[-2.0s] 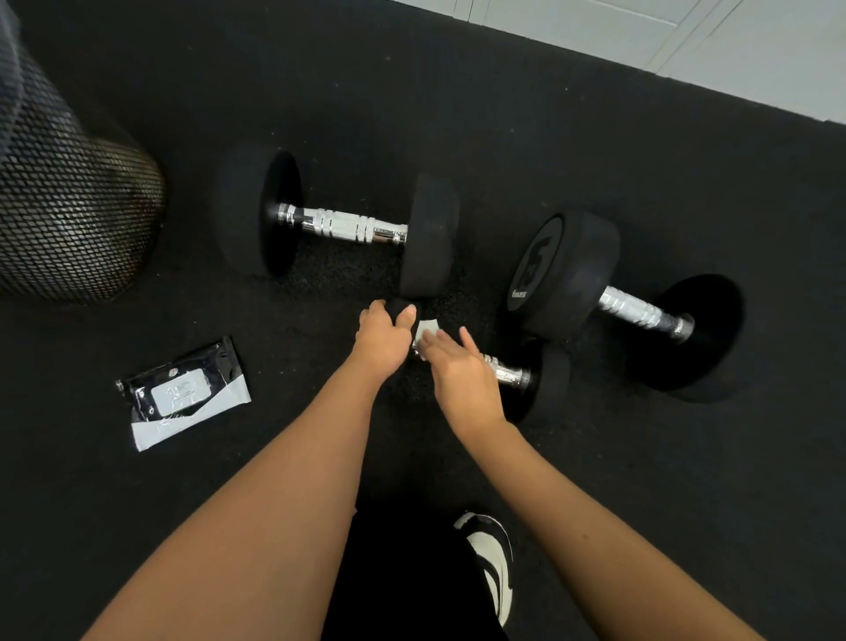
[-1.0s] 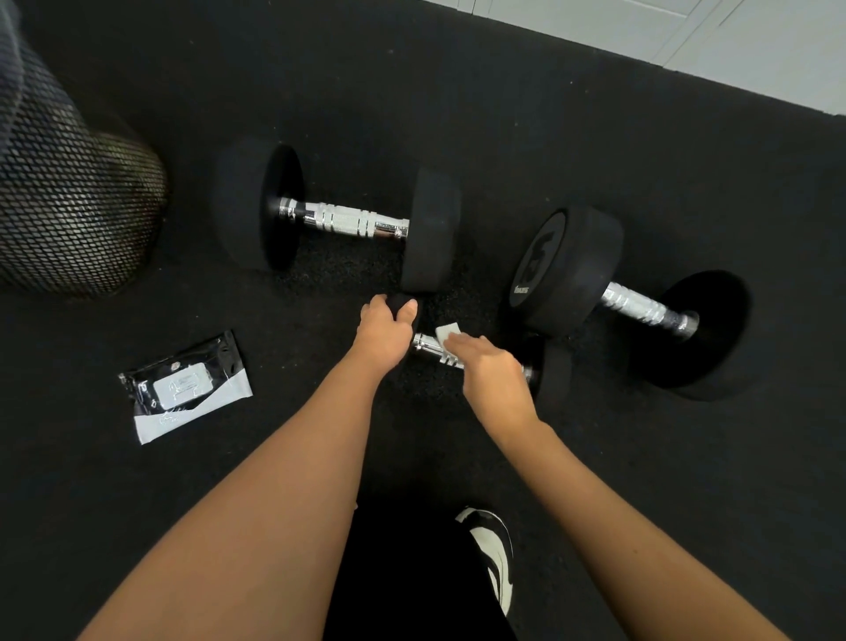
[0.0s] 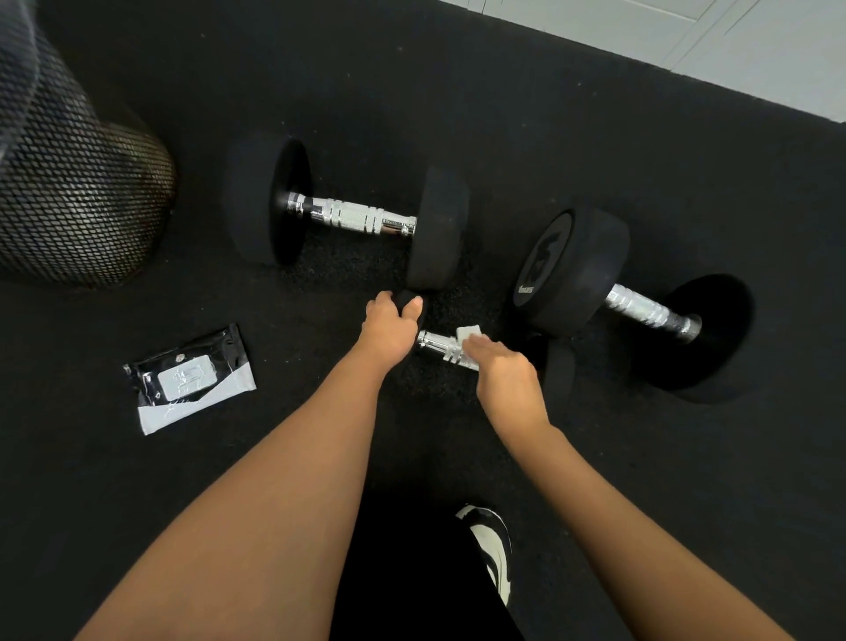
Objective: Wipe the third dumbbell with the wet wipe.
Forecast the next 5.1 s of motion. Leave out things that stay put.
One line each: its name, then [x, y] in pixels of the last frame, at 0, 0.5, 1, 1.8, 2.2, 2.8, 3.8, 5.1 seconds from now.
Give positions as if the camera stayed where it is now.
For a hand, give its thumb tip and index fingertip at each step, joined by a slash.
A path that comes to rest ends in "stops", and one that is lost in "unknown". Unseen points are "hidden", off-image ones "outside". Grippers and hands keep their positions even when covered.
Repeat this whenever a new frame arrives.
white wet wipe: [468, 336] [471, 344] [474, 343] [459, 338] [433, 342] [459, 338] [485, 342] [474, 385]
right hand: [492, 384]/[468, 354] [498, 407]/[473, 363] [491, 402]/[473, 361] [473, 402]/[456, 360] [462, 389]/[438, 359] [484, 403]/[461, 360] [509, 387]/[486, 351] [475, 396]/[475, 388]

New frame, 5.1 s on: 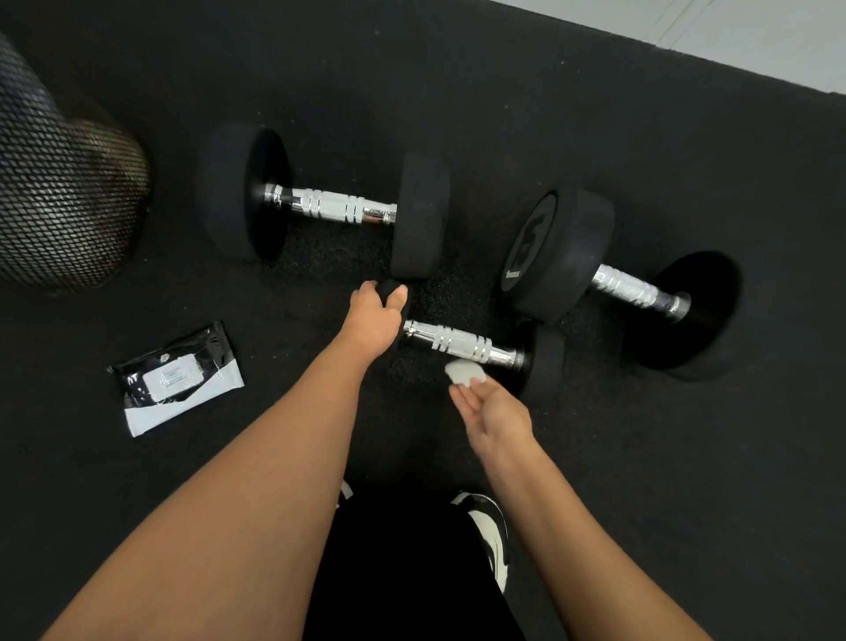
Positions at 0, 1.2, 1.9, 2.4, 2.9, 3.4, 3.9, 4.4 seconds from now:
white wet wipe: [464, 373] [450, 355] [448, 357] [421, 349] [449, 325] [440, 320] [430, 352] [432, 354]
right hand: [466, 383]/[466, 376] [455, 366]/[450, 362] [448, 365]/[446, 349] [425, 357]/[423, 342] [445, 349]/[449, 331] [440, 341]/[445, 321] [434, 360]/[433, 347] [438, 361]/[431, 350]

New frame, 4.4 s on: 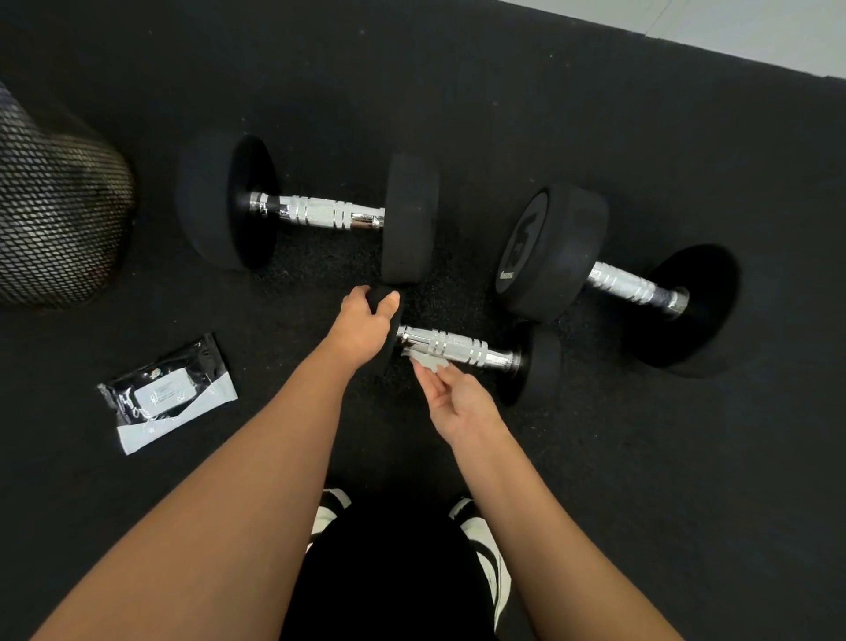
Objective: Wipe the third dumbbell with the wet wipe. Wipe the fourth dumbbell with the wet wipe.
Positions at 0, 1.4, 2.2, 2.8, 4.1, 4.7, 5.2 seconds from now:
white wet wipe: [427, 359] [502, 351] [509, 349] [511, 358] [496, 352] [509, 360] [508, 358]
left hand: [393, 288]/[370, 285] [494, 339]/[498, 328] [511, 342]/[512, 331] [510, 355]/[514, 343] [501, 345]/[499, 341] [515, 352]/[511, 350] [516, 357]/[515, 354]
right hand: [433, 367]/[426, 355] [537, 339]/[555, 319] [533, 345]/[554, 317] stops

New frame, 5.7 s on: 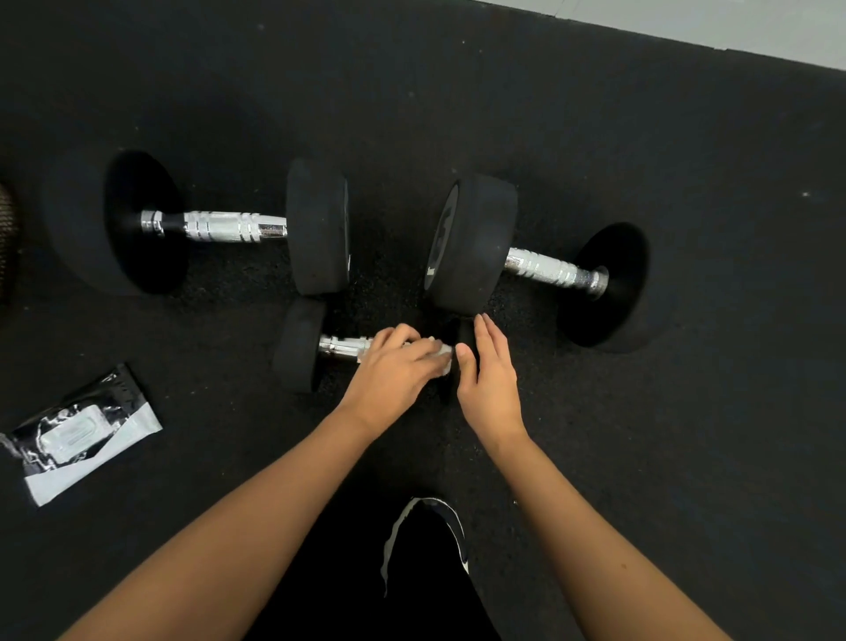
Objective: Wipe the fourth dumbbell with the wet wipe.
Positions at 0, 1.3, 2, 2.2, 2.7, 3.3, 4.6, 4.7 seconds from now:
white wet wipe: [440, 358] [438, 355] [432, 345] [443, 354] [444, 355] [444, 360] [425, 369] [427, 369]
left hand: [435, 372]/[445, 358] [444, 343]/[445, 337] [439, 338]/[435, 336] [432, 373]/[439, 355] [426, 375]/[439, 357] [433, 367]/[445, 353] [432, 374]/[429, 359] [432, 373]/[433, 356]

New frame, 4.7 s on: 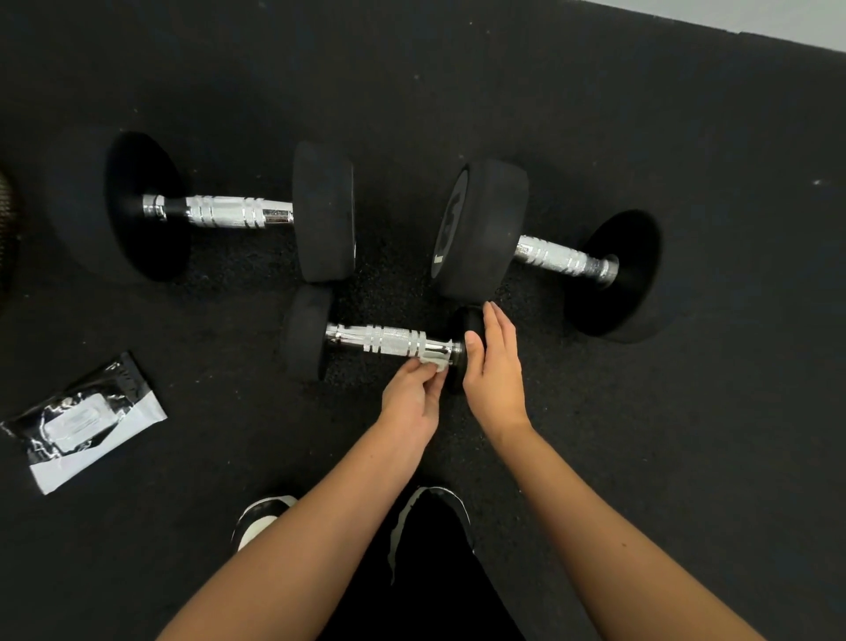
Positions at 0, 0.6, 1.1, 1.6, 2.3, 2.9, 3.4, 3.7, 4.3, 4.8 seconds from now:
white wet wipe: [434, 358] [428, 363] [426, 364] [406, 358] [385, 323] [399, 329] [415, 332] [411, 327] [437, 382] [522, 301]
left hand: [439, 362]/[440, 345] [431, 361]/[433, 339] [433, 365]/[436, 348] [410, 359]/[409, 344] [372, 335]/[378, 323] [392, 360]/[403, 340] [408, 368]/[421, 345] [386, 359]/[405, 336] [427, 374]/[434, 368] [507, 271]/[527, 279]
right hand: [471, 332]/[487, 298] [470, 332]/[487, 300] [472, 331]/[487, 300] [471, 332]/[487, 300] [470, 332]/[486, 300] [471, 332]/[486, 301] [471, 332]/[487, 300] [470, 331]/[487, 299] [476, 330]/[488, 303] [540, 291]/[530, 282]

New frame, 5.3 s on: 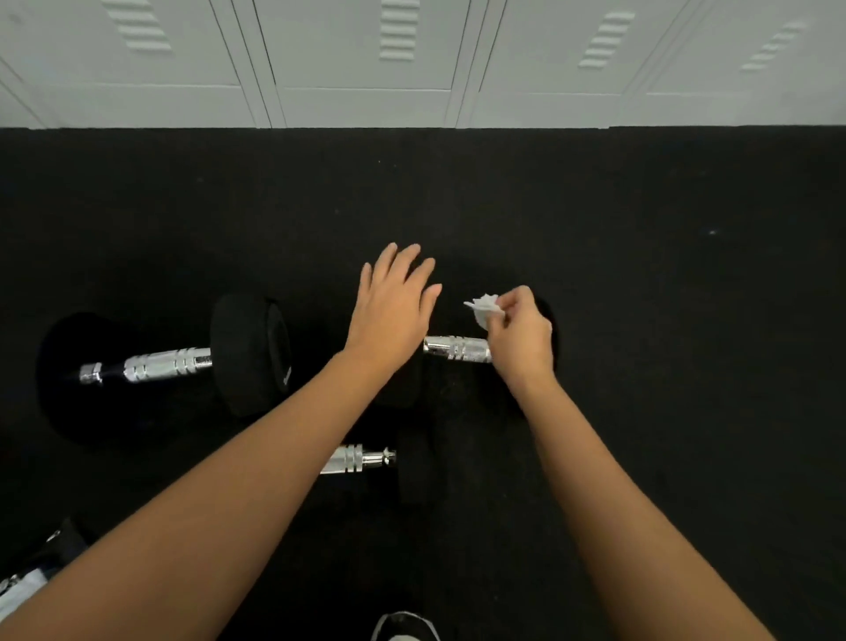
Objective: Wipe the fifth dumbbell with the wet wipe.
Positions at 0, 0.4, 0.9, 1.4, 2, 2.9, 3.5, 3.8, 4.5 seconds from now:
white wet wipe: [485, 311] hidden hidden hidden hidden hidden hidden hidden [441, 334]
left hand: [432, 283]/[426, 257] [414, 280]/[411, 268] [411, 283]/[408, 273] stops
right hand: [500, 309]/[497, 307] [460, 348]/[437, 324] [442, 337]/[426, 325] [451, 345]/[433, 330] [446, 345]/[429, 335] [466, 351]/[439, 316] [458, 360]/[429, 319] [450, 355]/[427, 315] [453, 388]/[429, 341]

